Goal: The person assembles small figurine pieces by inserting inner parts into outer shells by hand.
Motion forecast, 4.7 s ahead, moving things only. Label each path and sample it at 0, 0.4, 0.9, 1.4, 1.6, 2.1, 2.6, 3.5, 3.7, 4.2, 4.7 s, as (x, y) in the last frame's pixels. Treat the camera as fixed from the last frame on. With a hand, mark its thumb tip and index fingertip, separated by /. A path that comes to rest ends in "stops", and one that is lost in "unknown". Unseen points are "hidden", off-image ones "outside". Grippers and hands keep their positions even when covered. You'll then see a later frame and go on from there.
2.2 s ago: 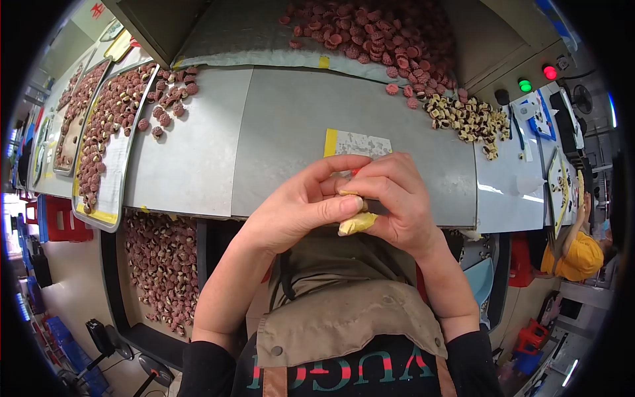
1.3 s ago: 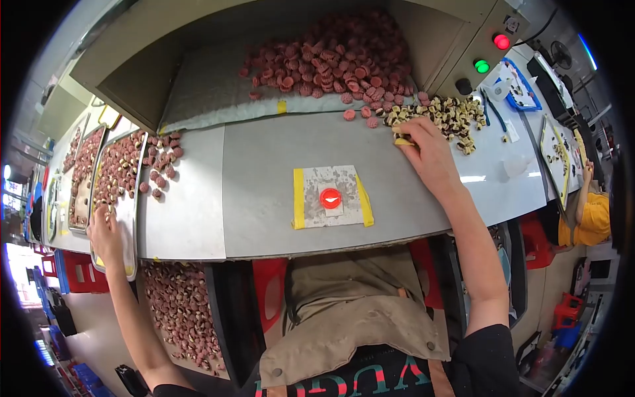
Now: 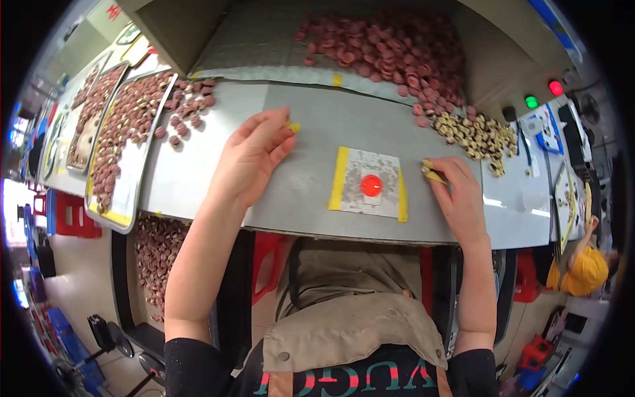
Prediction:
pink ribbed shell: (284, 115) (284, 138) (332, 176) (337, 183) (336, 183) (338, 183) (341, 183) (350, 185) (357, 193) (371, 218) (368, 215)
cream and brown figurine insert: (426, 169) (425, 168) (371, 184) (374, 183) (377, 182) (380, 184) (379, 184) (357, 187) (363, 193) (373, 213) (358, 212)
left hand: (276, 116)/(284, 111) (287, 142)/(291, 127) (318, 173)/(330, 159) (318, 180)/(335, 164) (315, 182)/(333, 164) (319, 184)/(333, 165) (332, 187)/(341, 165) (340, 193)/(349, 175) (348, 200)/(351, 179) (360, 207)/(354, 171) (356, 201)/(369, 179)
right hand: (434, 180)/(433, 166) (434, 176)/(433, 161) (388, 195)/(377, 179) (386, 194)/(382, 177) (390, 194)/(386, 175) (391, 195)/(389, 177) (392, 195)/(388, 176) (364, 199)/(367, 180) (359, 212)/(366, 186) (355, 230)/(362, 204) (356, 227)/(362, 198)

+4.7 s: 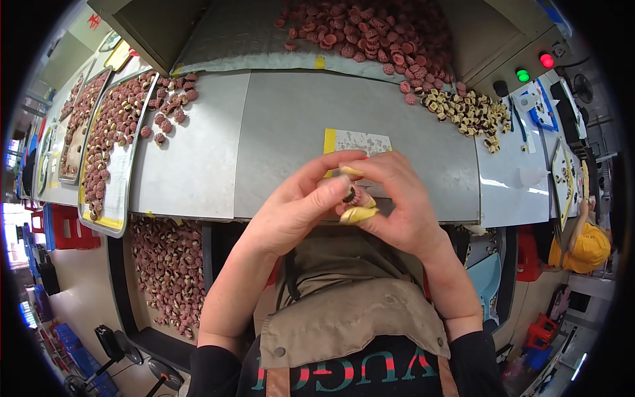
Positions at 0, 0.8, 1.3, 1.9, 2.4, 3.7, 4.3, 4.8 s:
pink ribbed shell: (359, 197) (100, 167) (109, 210) stops
pink ribbed shell: hidden hidden hidden hidden (303, 118) (326, 158) (333, 162) (335, 165)
cream and brown figurine insert: hidden (485, 131) (445, 133) (440, 150) (428, 159) (361, 166) (369, 158) (340, 164)
left hand: (344, 181)/(358, 159) (97, 172)/(92, 165) (376, 32)/(374, 16) (350, 67)/(348, 57) (305, 120)/(306, 101) (314, 161)/(328, 143) (316, 159)/(335, 148) (321, 160)/(342, 151)
right hand: (347, 210)/(351, 178) (482, 140)/(488, 127) (445, 143)/(449, 124) (441, 164)/(443, 144) (435, 171)/(437, 156) (375, 176)/(367, 162) (374, 173)/(371, 150) (356, 177)/(349, 152)

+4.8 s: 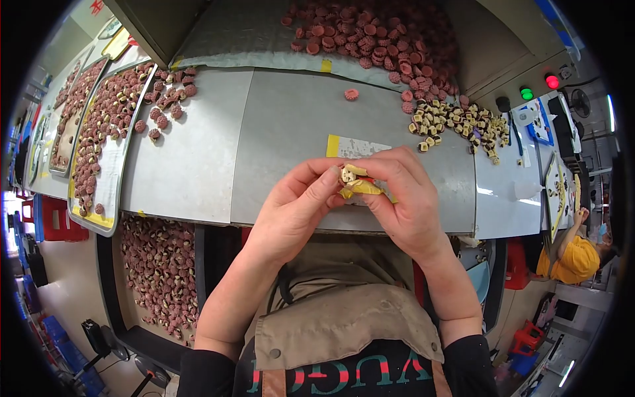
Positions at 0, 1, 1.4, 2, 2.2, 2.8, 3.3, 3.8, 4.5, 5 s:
pink ribbed shell: (340, 176) (345, 175) (345, 184) (349, 189) (350, 198) (358, 204) (379, 209) (236, 194) (110, 181) (110, 181)
cream and brown figurine insert: (347, 175) (350, 175) (349, 184) (354, 187) (355, 197) (363, 201) (380, 213) hidden hidden hidden
pink ribbed shell: (351, 94) (351, 94) (351, 94) (351, 94) (351, 94) (351, 94) (351, 94) (351, 94) (351, 94) (288, 159)
left hand: (328, 170)/(348, 161) (328, 166)/(345, 162) (329, 167)/(351, 175) (339, 171)/(355, 177) (345, 177)/(355, 188) (354, 182)/(358, 171) (380, 223)/(369, 166) (167, 159)/(169, 149) (349, 94)/(343, 77) (295, 165)/(299, 146)
right hand: (361, 189)/(358, 164) (359, 190)/(359, 167) (360, 195)/(356, 173) (360, 200)/(360, 181) (363, 207)/(363, 189) (355, 217)/(363, 180) (360, 222)/(373, 203) (409, 187)/(420, 151) (419, 170)/(422, 158) (426, 180)/(425, 158)

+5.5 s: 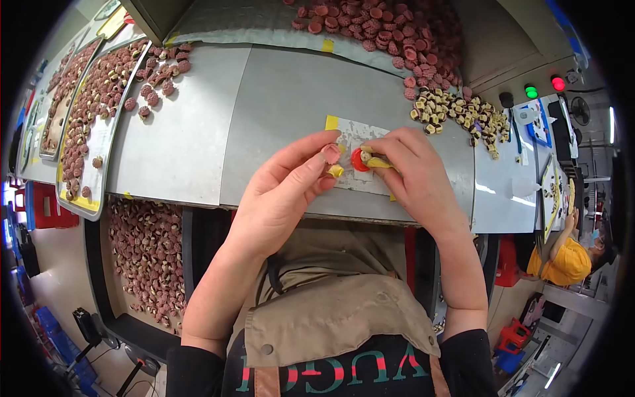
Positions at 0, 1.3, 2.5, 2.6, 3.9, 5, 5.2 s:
pink ribbed shell: (330, 154) (337, 158) (361, 193) (364, 195) (354, 186) hidden hidden
cream and brown figurine insert: (366, 157) (346, 154) (366, 190) (369, 190) (350, 183) hidden hidden
cream and brown figurine insert: hidden hidden hidden hidden hidden (407, 133) (416, 155)
left hand: (318, 156)/(329, 136) (331, 170)/(333, 146) (350, 184)/(341, 139) (351, 187)/(342, 141) (348, 173)/(356, 155) (286, 36)/(281, 18) (308, 35)/(301, 21)
right hand: (378, 166)/(375, 150) (349, 173)/(352, 151) (351, 202)/(357, 176) (351, 204)/(357, 178) (365, 199)/(358, 172) (410, 144)/(411, 130) (420, 163)/(419, 148)

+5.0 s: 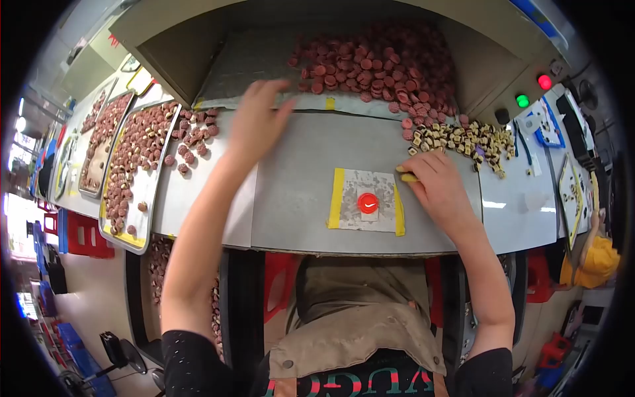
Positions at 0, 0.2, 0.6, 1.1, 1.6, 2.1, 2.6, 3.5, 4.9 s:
pink ribbed shell: hidden (304, 89) (316, 191) (345, 208) (336, 203) (345, 208) (346, 208) (364, 228) (123, 186)
cream and brown figurine insert: (405, 174) (415, 192) (421, 192) (384, 198) (364, 203) (368, 203) (352, 207) (365, 232) hidden
left hand: (292, 101)/(285, 85) (312, 95)/(304, 82) (319, 199)/(319, 177) (346, 218)/(348, 194) (332, 210)/(338, 188) (332, 206)/(342, 194) (339, 212)/(346, 197) (366, 229)/(360, 193) (122, 188)/(115, 179)
right hand: (409, 183)/(407, 170) (420, 199)/(416, 185) (430, 206)/(431, 185) (394, 212)/(390, 191) (376, 213)/(369, 199) (377, 214)/(372, 194) (355, 222)/(358, 201) (356, 240)/(363, 220) (417, 151)/(414, 136)

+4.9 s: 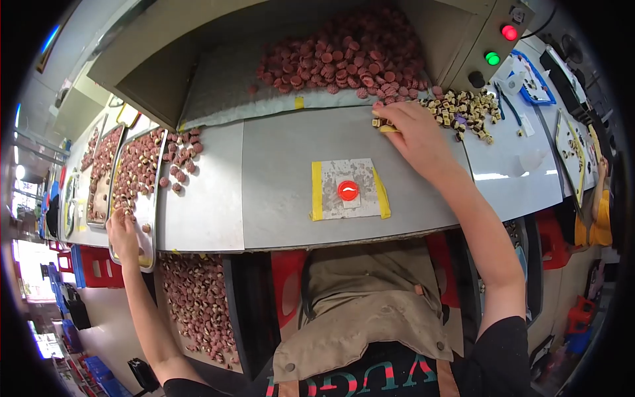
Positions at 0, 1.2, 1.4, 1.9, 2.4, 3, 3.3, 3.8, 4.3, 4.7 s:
pink ribbed shell: hidden (326, 211) (325, 209) (314, 199) (310, 199) (316, 200) (317, 198) (339, 213) stops
cream and brown figurine insert: (378, 122) (395, 165) (396, 164) (345, 189) (342, 192) (322, 195) (323, 195) (344, 214) (338, 213) (333, 213)
left hand: (126, 214)/(118, 207) (332, 221)/(332, 195) (331, 218)/(331, 193) (308, 204)/(315, 184) (295, 203)/(306, 183) (301, 201)/(315, 186) (309, 205)/(314, 190) (319, 207)/(319, 180) (336, 217)/(342, 190) (319, 202)/(332, 186)
right hand: (389, 131)/(383, 116) (405, 174)/(395, 155) (409, 169)/(403, 156) (364, 197)/(349, 182) (362, 195)/(346, 186) (338, 204)/(327, 185) (331, 213)/(328, 191) (339, 228)/(337, 201) (334, 240)/(335, 213) (345, 227)/(333, 201)

